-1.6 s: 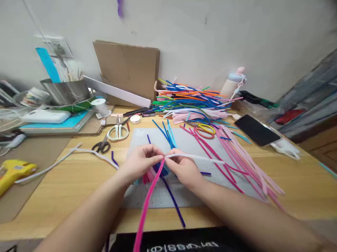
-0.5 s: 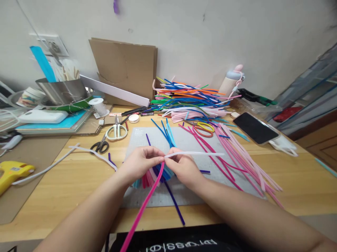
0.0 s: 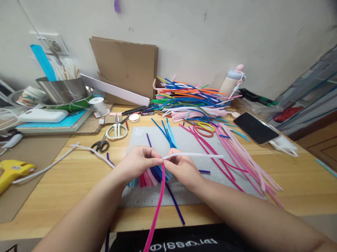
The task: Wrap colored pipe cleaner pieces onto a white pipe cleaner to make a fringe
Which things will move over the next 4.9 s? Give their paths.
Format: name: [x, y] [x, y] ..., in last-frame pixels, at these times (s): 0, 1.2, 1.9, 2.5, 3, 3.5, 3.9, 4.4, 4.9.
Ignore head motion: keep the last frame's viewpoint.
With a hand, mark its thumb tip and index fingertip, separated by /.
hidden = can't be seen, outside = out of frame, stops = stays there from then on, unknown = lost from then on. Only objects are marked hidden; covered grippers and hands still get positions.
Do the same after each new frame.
white pipe cleaner with multicolored fringe: [153, 174] [147, 156] [154, 159] [147, 153] [148, 157] [151, 159] [152, 162] [149, 160] [149, 160]
hot pink pipe cleaner: [160, 203] [189, 191] [191, 193] [198, 185] [186, 190] stops
left hand: [163, 161]/[160, 162] [151, 141]/[149, 146] [160, 148]/[159, 150] [152, 139]/[150, 140] [155, 143]/[153, 145] [158, 145]/[155, 145] [162, 151]/[159, 147] [158, 148]/[156, 148] [159, 148]/[156, 148]
right hand: [162, 161]/[167, 165] [165, 158]/[164, 165] [161, 160]/[163, 168] [169, 156]/[164, 159] [165, 157]/[162, 156] [162, 159]/[163, 160] [161, 160]/[163, 164] [163, 159]/[163, 161] [161, 163]/[163, 162]

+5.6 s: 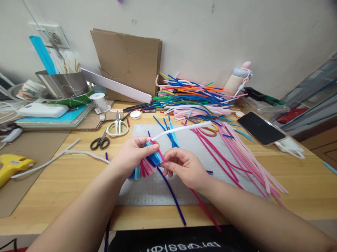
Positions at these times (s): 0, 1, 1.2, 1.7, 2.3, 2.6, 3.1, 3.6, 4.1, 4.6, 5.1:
white pipe cleaner with multicolored fringe: [151, 160] [145, 170] [142, 173] [150, 164] [154, 165] [154, 161] [153, 164] [153, 162] [152, 159] [154, 156] [153, 156]
hot pink pipe cleaner: [191, 190] [172, 155] [168, 159] [198, 145] [184, 134] [176, 137] [166, 134] [147, 124] [143, 118] [150, 117] [149, 115]
left hand: [161, 147]/[158, 148] [153, 159]/[150, 156] [147, 162]/[144, 161] [158, 153]/[154, 154] [165, 154]/[163, 155] [163, 151]/[160, 152] [164, 151]/[163, 148] [162, 149]/[161, 151] [160, 146]/[160, 146] [160, 143]/[158, 137] [159, 143]/[157, 139]
right hand: [163, 164]/[164, 162] [168, 171]/[167, 173] [172, 155]/[165, 170] [182, 147]/[174, 158] [166, 153]/[165, 162] [167, 153]/[167, 162] [165, 166]/[166, 177] [164, 157]/[162, 169] [162, 159]/[163, 166] [164, 159]/[165, 171] [168, 152]/[162, 158]

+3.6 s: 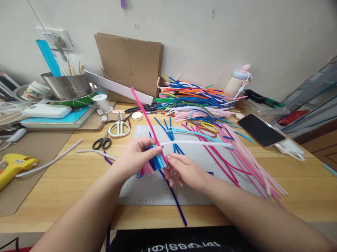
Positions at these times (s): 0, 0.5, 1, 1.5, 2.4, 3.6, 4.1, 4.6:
white pipe cleaner with multicolored fringe: [155, 162] [154, 158] [155, 156] [154, 156] [157, 157] [155, 160] [158, 171] [160, 170]
hot pink pipe cleaner: [149, 125] [145, 119] [152, 118] [151, 116] [154, 118] [165, 129] [174, 142] [172, 135]
left hand: [164, 149]/[163, 151] [162, 146]/[162, 146] [162, 144]/[159, 137] [161, 143]/[159, 140] [162, 145]/[160, 142] [162, 147]/[163, 150] [167, 158]/[164, 161] [168, 160]/[165, 160]
right hand: [166, 157]/[164, 169] [164, 159]/[164, 166] [165, 159]/[167, 171] [169, 153]/[164, 159] [166, 157]/[163, 161] [173, 146]/[169, 159] [170, 151]/[169, 154] [166, 155]/[167, 154]

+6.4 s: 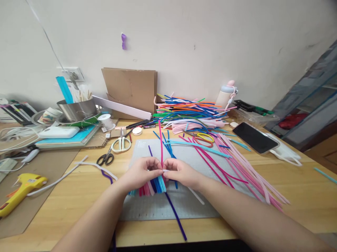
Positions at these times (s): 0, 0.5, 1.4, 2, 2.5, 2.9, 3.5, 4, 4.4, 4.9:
white pipe cleaner with multicolored fringe: [155, 184] [157, 178] [154, 182] [151, 170] [153, 172] [157, 173] [157, 173] [157, 176] [156, 176] [156, 184]
hot pink pipe cleaner: [162, 149] [162, 157] [163, 154] [155, 143] [159, 142] [156, 142] [159, 142] [159, 144] [155, 142] [166, 148]
left hand: [164, 171]/[162, 172] [162, 167]/[161, 167] [166, 169]/[163, 168] [157, 157]/[155, 156] [159, 161]/[157, 157] [163, 163]/[162, 160] [161, 163]/[160, 164] [163, 166]/[163, 165] [162, 165]/[161, 167] [164, 173]/[164, 174]
right hand: [162, 174]/[165, 172] [163, 172]/[164, 166] [161, 178]/[165, 167] [161, 170]/[159, 176] [160, 169]/[158, 172] [159, 175]/[159, 176] [164, 166]/[160, 167] [165, 169]/[161, 173] [167, 165]/[163, 168] [165, 174]/[166, 169]

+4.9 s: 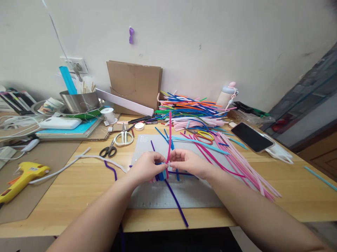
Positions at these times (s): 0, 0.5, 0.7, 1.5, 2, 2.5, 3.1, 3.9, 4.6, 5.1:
hot pink pipe cleaner: [170, 141] [166, 140] [166, 142] [194, 185] [170, 198] [176, 195] [169, 198] [168, 200] [168, 203] [168, 206]
left hand: [168, 165]/[167, 166] [167, 165]/[167, 168] [166, 165]/[166, 169] [166, 164]/[166, 166] [166, 165]/[166, 168] [166, 163]/[165, 165] [168, 165]/[166, 165] [167, 168]/[165, 170] [169, 167]/[165, 173] [172, 169]/[168, 173]
right hand: [170, 165]/[169, 161] [168, 164]/[169, 162] [168, 164]/[168, 162] [168, 161]/[170, 166] [166, 167]/[171, 167] [166, 164]/[167, 164] [168, 161]/[169, 163] [167, 168]/[170, 171] [169, 169]/[170, 173] [169, 170]/[173, 174]

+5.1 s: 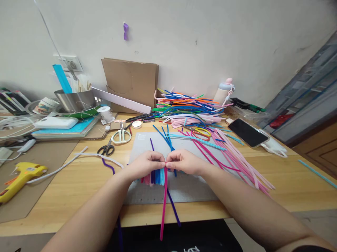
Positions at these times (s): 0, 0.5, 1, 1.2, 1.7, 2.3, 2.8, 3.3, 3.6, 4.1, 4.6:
white pipe cleaner with multicolored fringe: [156, 176] [153, 157] [155, 155] [155, 156] [154, 157] [154, 159] [154, 158] [155, 158] [152, 157] [152, 158] [153, 160]
hot pink pipe cleaner: [165, 201] [168, 167] [172, 163] [173, 164] [174, 165] [172, 163] [171, 162] [171, 163] [172, 162] [171, 162] [166, 158]
left hand: [169, 165]/[165, 170] [158, 145]/[157, 147] [157, 144]/[157, 145] [157, 144]/[158, 144] [160, 146]/[158, 149] [160, 146]/[158, 150] [158, 145]/[157, 149] [159, 145]/[157, 150] [158, 144]/[156, 148] [158, 145]/[156, 148] [161, 150]/[159, 152]
right hand: [166, 166]/[169, 170] [178, 147]/[176, 143] [164, 153]/[164, 156] [165, 154]/[165, 157] [166, 153]/[166, 157] [163, 157]/[167, 159] [163, 156]/[163, 157] [162, 158]/[166, 161] [165, 154]/[165, 157] [163, 156]/[165, 160] [163, 159]/[166, 162]

